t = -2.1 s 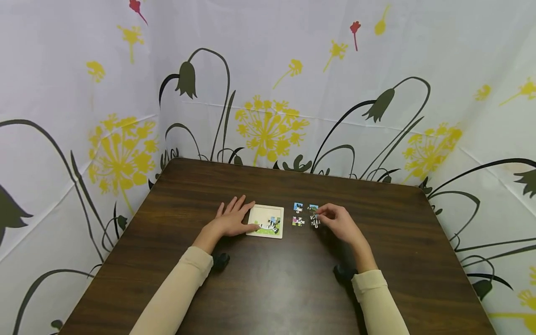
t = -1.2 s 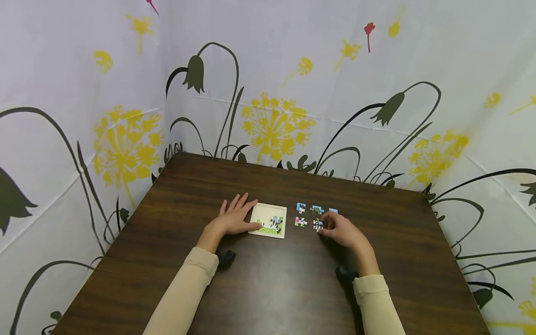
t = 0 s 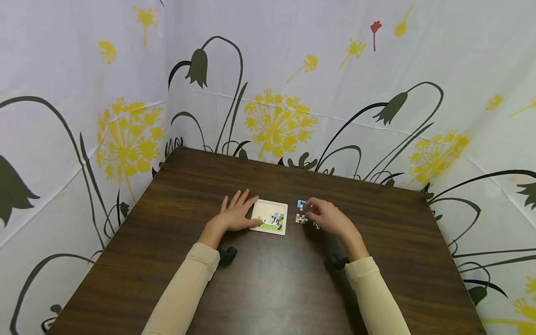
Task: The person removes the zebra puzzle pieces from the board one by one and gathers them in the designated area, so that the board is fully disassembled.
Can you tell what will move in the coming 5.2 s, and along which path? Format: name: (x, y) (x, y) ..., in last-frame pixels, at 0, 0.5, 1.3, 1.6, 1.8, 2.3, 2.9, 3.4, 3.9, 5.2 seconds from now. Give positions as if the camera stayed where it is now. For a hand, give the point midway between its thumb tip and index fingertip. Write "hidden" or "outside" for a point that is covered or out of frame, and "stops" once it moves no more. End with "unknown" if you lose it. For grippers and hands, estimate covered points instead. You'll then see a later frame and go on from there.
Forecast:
blue-green puzzle piece with zebra stripes: (279, 218) (279, 218) (277, 217) (276, 216) (277, 216) (276, 216) (284, 210) (318, 217) (337, 224) (331, 224)
right hand: (294, 212) (268, 217) (266, 216) (266, 216) (266, 216) (267, 215) (275, 211) (304, 217) (326, 224) (321, 225)

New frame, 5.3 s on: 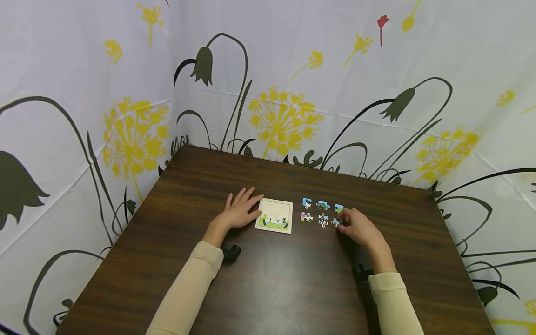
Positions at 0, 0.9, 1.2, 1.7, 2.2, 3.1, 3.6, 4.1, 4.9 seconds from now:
green grass corner puzzle piece: (264, 221) (264, 221) (264, 221) (264, 221) (264, 221) (264, 221) (264, 221) (265, 221) (301, 232)
right hand: (326, 223) (325, 216) (289, 219) (256, 217) (256, 218) (256, 218) (258, 216) (258, 214) (292, 224)

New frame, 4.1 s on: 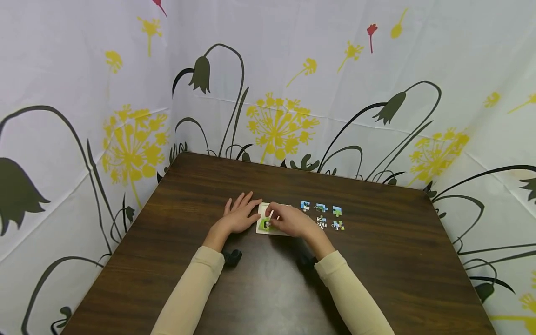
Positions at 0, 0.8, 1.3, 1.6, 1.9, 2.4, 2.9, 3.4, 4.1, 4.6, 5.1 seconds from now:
green grass corner puzzle piece: (265, 224) (301, 234) (305, 235) stops
right hand: (258, 218) (292, 227) (297, 232) (297, 235) (296, 235) (296, 230) (276, 226) (269, 227) (268, 227) (268, 224) (274, 222)

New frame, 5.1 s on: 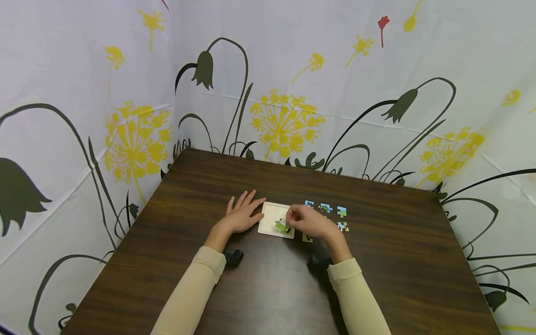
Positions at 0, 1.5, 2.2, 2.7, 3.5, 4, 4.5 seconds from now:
green-and-white edge puzzle piece: (282, 226) (325, 238) (324, 239) hidden hidden hidden hidden
right hand: (277, 222) (317, 238) (316, 235) (288, 229) (276, 230) stops

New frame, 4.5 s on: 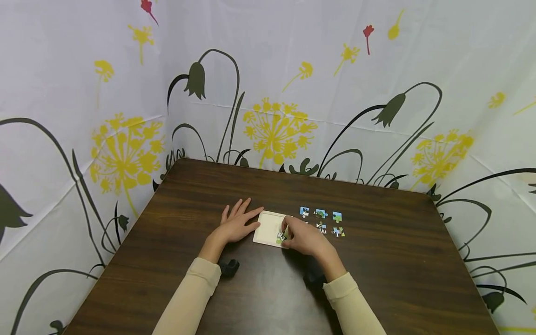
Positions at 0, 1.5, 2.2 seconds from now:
green corner puzzle piece with zebra leg: (281, 238) (340, 248) (343, 246)
right hand: (272, 236) (329, 238) (336, 246)

